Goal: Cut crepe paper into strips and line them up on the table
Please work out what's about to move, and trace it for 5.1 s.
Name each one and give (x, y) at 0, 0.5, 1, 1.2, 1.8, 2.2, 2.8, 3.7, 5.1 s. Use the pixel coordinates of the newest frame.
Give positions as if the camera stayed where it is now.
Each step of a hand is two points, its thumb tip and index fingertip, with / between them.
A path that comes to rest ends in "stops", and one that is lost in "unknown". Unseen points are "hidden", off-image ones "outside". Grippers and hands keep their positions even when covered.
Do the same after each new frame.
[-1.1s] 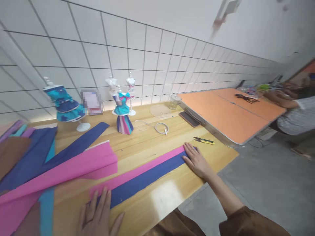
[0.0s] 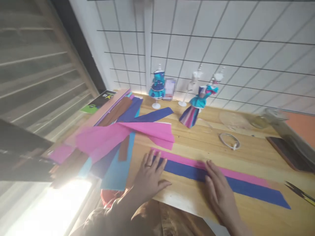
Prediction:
left hand: (169, 185)/(167, 160) (152, 174)/(153, 164) (147, 153)/(148, 156) (150, 154)/(150, 155) (153, 153)/(151, 140) (152, 153)/(151, 141) (150, 153)/(152, 142) (151, 156)/(151, 148) (148, 156)/(150, 152)
right hand: (209, 181)/(207, 166) (167, 179)/(164, 165) (168, 165)/(164, 161) (163, 155)/(161, 154) (160, 152)/(159, 153) (160, 152)/(158, 147) (162, 158)/(161, 156) (164, 165)/(164, 166) (179, 165)/(177, 162)

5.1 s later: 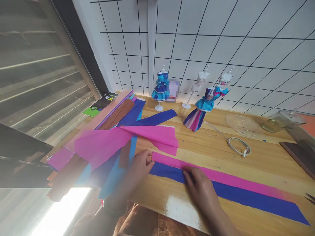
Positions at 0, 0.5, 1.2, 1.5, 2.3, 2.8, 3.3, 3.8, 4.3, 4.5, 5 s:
pink crepe paper strip: (209, 174) (207, 170) (205, 167) (206, 167) (207, 167) (206, 168) (207, 168) (207, 169) (207, 169) (208, 169) (211, 171)
left hand: (152, 162)/(153, 158) (152, 160)/(153, 156) (152, 158)/(153, 155) (152, 159)/(153, 152) (153, 157)/(154, 160) (154, 157)/(155, 159) (154, 157)/(155, 159) (155, 157)/(155, 159) (154, 157)/(155, 159) (154, 158)/(155, 160) (170, 168)/(169, 163)
right hand: (186, 173)/(183, 169) (186, 173)/(183, 168) (184, 171)/(182, 166) (184, 171)/(181, 165) (198, 173)/(197, 165) (209, 182)/(208, 174) (211, 178)/(211, 170) (213, 178)/(211, 168) (214, 180)/(204, 172) (209, 183)/(197, 172) (206, 183)/(196, 173)

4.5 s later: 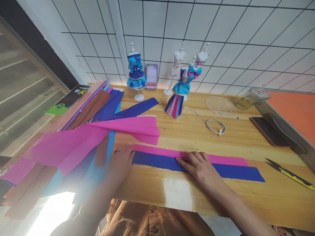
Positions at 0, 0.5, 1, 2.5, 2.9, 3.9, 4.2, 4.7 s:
left hand: (133, 152)/(135, 154) (148, 160)/(148, 155) (168, 181)/(163, 158) (166, 177)/(163, 158) stops
right hand: (187, 167)/(176, 158) (184, 168)/(175, 160) (184, 168)/(175, 160) (238, 184)/(237, 168) (242, 186)/(243, 168) (262, 177)/(259, 175) (259, 177)/(254, 175) (260, 174)/(255, 172)

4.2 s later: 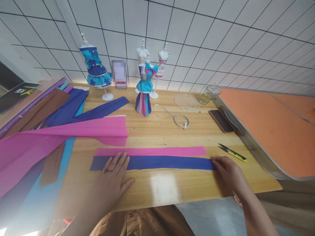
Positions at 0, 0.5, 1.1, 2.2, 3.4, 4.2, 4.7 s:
right hand: (213, 161)/(211, 160) (214, 158)/(211, 158) (213, 155)/(211, 149) (188, 165)/(189, 153) (189, 164)/(189, 154) (189, 164)/(189, 154) (173, 168)/(173, 154)

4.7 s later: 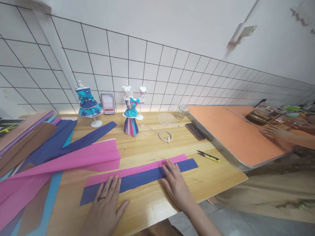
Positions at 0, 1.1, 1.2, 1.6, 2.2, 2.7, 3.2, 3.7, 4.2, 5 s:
dark blue crepe paper strip: (144, 178) (144, 178) (144, 178) (144, 178) (144, 178) (144, 182) (142, 184) (140, 186) (135, 193) (135, 193)
left hand: (126, 201)/(121, 180) (125, 206)/(120, 182) (122, 206)/(117, 183) (88, 213)/(86, 198) (67, 203)/(72, 197) (79, 194)/(83, 198) (76, 194)/(81, 197) (77, 195)/(82, 197) (69, 195)/(75, 198) (74, 200)/(77, 191)
right hand: (164, 180)/(162, 166) (124, 207)/(122, 188) (124, 209)/(122, 189) (124, 210)/(122, 189) (123, 211)/(122, 189) (123, 211)/(122, 189) (122, 211)/(122, 190) (88, 224)/(85, 203) (84, 223)/(80, 204) (84, 224)/(82, 199)

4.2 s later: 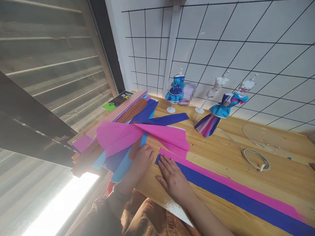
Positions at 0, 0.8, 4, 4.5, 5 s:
turquoise crepe paper sheet: (127, 160) hidden (133, 163) (134, 162) (150, 164)
left hand: (152, 151)/(154, 155) (158, 158)/(158, 153) (126, 174)/(121, 173) (120, 171)/(119, 153) (142, 165)/(142, 158)
right hand: (159, 177)/(158, 162) (166, 179)/(164, 162) unknown

